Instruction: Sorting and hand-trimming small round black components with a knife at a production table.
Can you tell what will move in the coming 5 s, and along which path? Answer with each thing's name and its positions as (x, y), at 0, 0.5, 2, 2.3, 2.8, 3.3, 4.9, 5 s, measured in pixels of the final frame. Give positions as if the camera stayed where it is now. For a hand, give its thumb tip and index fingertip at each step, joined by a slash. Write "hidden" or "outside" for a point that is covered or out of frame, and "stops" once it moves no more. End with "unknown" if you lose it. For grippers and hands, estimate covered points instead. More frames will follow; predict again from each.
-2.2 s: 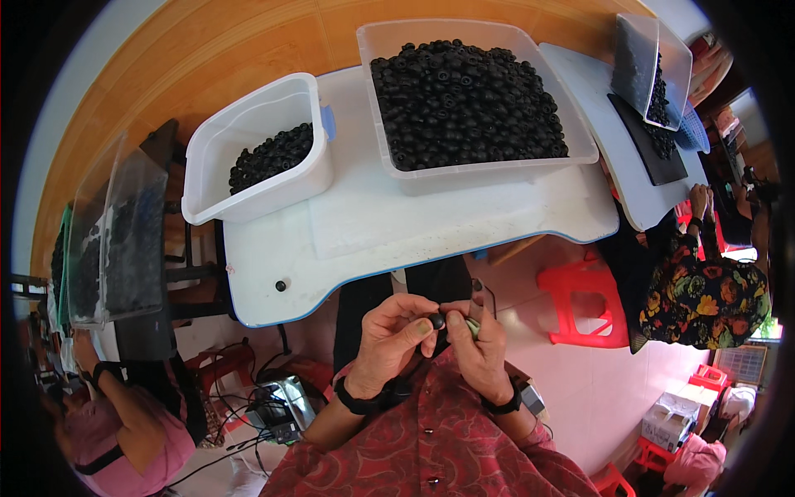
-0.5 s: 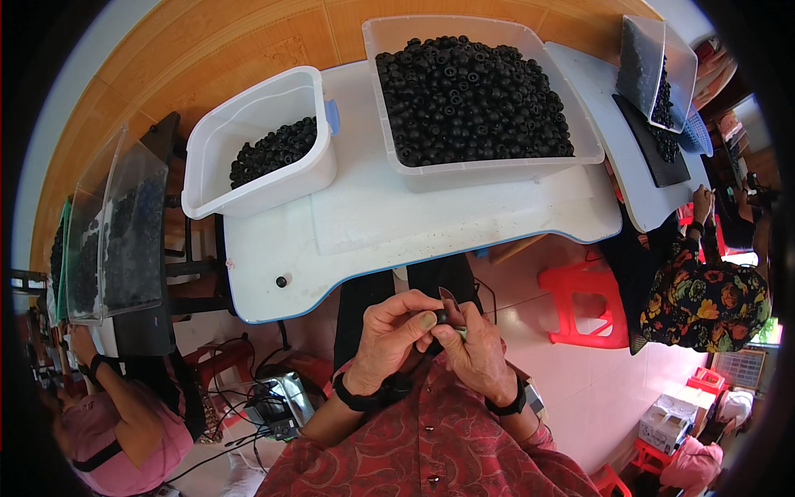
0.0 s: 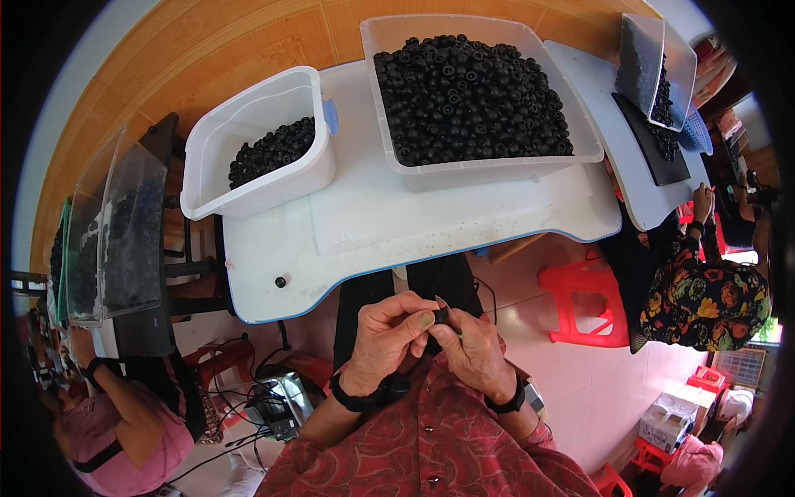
small knife with pale green handle: (450, 318) (467, 326) (476, 327) (458, 329) (454, 326) (442, 318) (475, 318) (475, 317)

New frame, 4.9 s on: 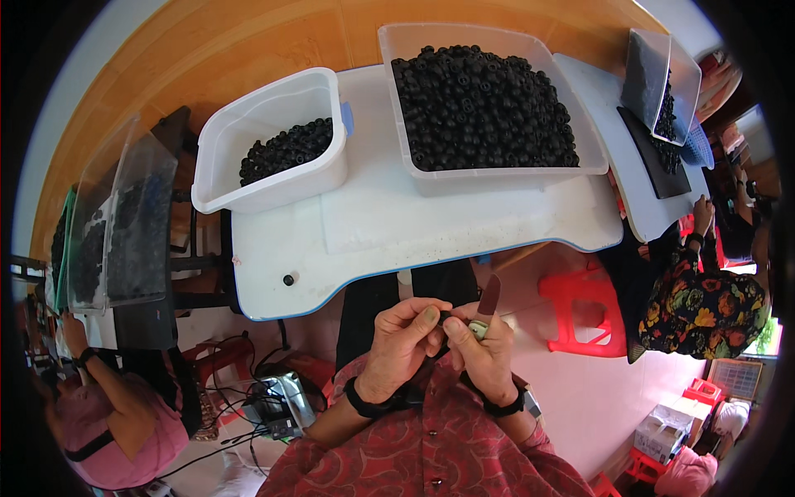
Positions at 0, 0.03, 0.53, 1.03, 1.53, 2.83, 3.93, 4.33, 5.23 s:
small knife with pale green handle: (482, 321) (482, 320) (483, 317) (457, 330) (458, 336) (442, 336) (426, 333) (449, 341) (462, 317)
small round black component: (443, 317) (444, 316) (436, 315) (410, 329) (411, 336) (414, 334) (412, 330) (412, 333) (422, 325)
left hand: (430, 309)/(445, 304) (430, 309)/(445, 303) (419, 315)/(437, 300) (391, 336)/(398, 318) (399, 343)/(402, 323) (404, 335)/(411, 317) (401, 329)/(411, 316) (397, 330)/(413, 317) (410, 321)/(426, 312)
right hand: (452, 322)/(452, 314) (454, 323)/(452, 315) (456, 317)/(451, 313) (431, 328)/(430, 324) (431, 335)/(427, 336) (412, 344)/(435, 332) (409, 340)/(423, 342) (415, 340)/(428, 333) (432, 324)/(438, 324)

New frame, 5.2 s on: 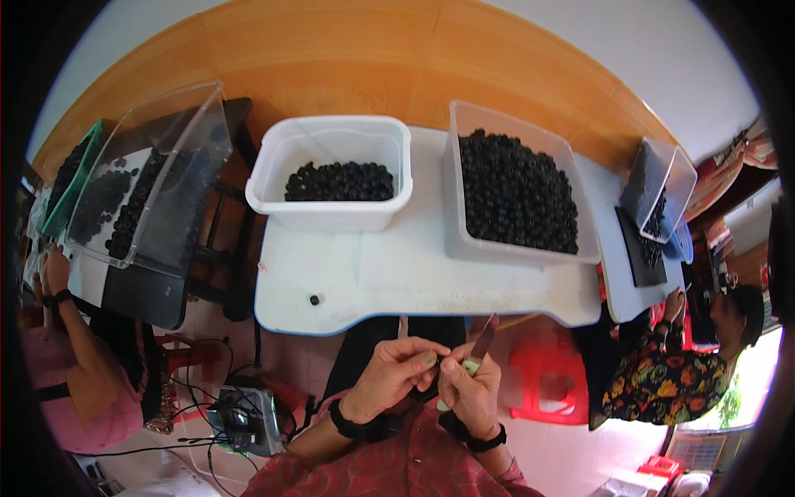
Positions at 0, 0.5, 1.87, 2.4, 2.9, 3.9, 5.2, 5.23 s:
small knife with pale green handle: (475, 358) (472, 343) (490, 341) (487, 345) (491, 352) (518, 369) (494, 382) (492, 380)
small round black component: (440, 360) (439, 338) hidden hidden hidden hidden hidden hidden
small round black component: hidden hidden hidden (532, 238) (489, 314) (492, 363) (488, 368) (487, 368)
left hand: (430, 355)/(444, 350) (427, 329)/(441, 325) (511, 247)/(504, 237) (530, 250)/(532, 233) (479, 312)/(493, 305) (490, 361)/(498, 353) (483, 365)/(490, 360) (482, 365)/(489, 360)
right hand: (450, 360)/(452, 362) (454, 338)/(448, 342) (473, 338)/(472, 342) (470, 340)/(470, 345) (475, 348)/(472, 351) (503, 367)/(497, 362) (485, 375)/(493, 365) (483, 376)/(493, 365)

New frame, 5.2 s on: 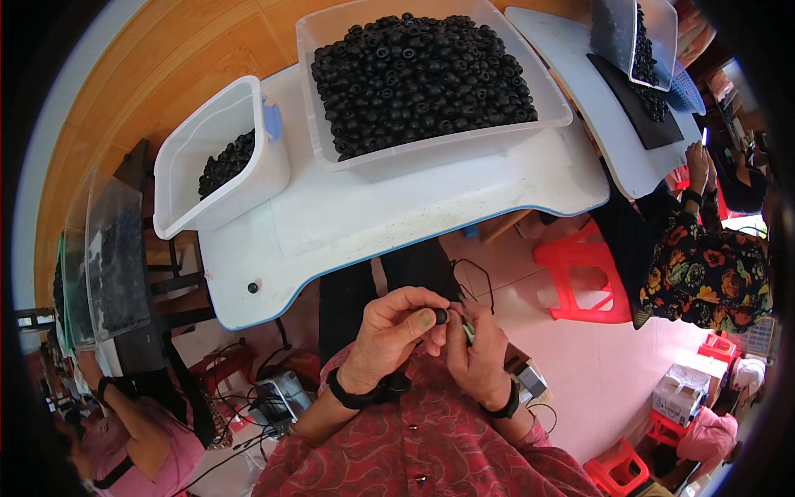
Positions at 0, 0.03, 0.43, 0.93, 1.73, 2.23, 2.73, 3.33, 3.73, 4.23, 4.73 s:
small knife with pale green handle: (466, 324) (463, 323) (444, 325) (442, 331) (437, 294) (474, 315) (466, 318) (463, 320) (465, 317) (467, 310) (459, 313)
small round black component: (440, 316) (439, 316) (436, 317) (434, 319) (436, 349) (425, 320) (420, 322) (418, 322) (377, 290) (236, 208) (401, 298)
left hand: (429, 315)/(443, 304) (428, 315)/(441, 304) (423, 318)/(432, 303) (422, 319)/(426, 307) (420, 338)/(422, 333) (412, 318)/(413, 310) (407, 318)/(411, 310) (403, 316)/(410, 313) (364, 282)/(383, 274) (242, 209)/(239, 200) (394, 300)/(402, 275)
right hand: (452, 318)/(459, 303) (451, 319)/(457, 304) (442, 325)/(450, 304) (438, 325)/(450, 302) (440, 309)/(446, 295) (445, 315)/(440, 317) (435, 325)/(431, 324) (430, 327)/(428, 323) (433, 325)/(432, 317) (436, 316)/(438, 309) (428, 317)/(432, 309)

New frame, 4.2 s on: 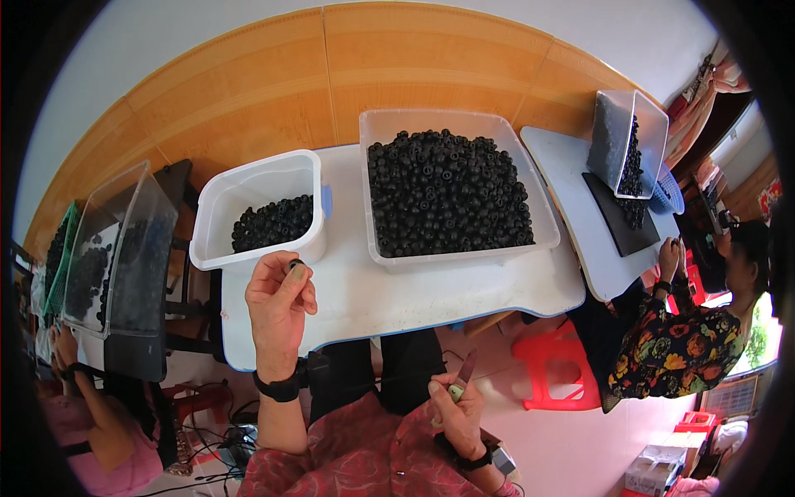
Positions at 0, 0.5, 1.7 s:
small round black component: (296, 266) (416, 365) (427, 386)
left hand: (302, 269)/(299, 260) (411, 366)/(419, 348) (419, 382)/(430, 376)

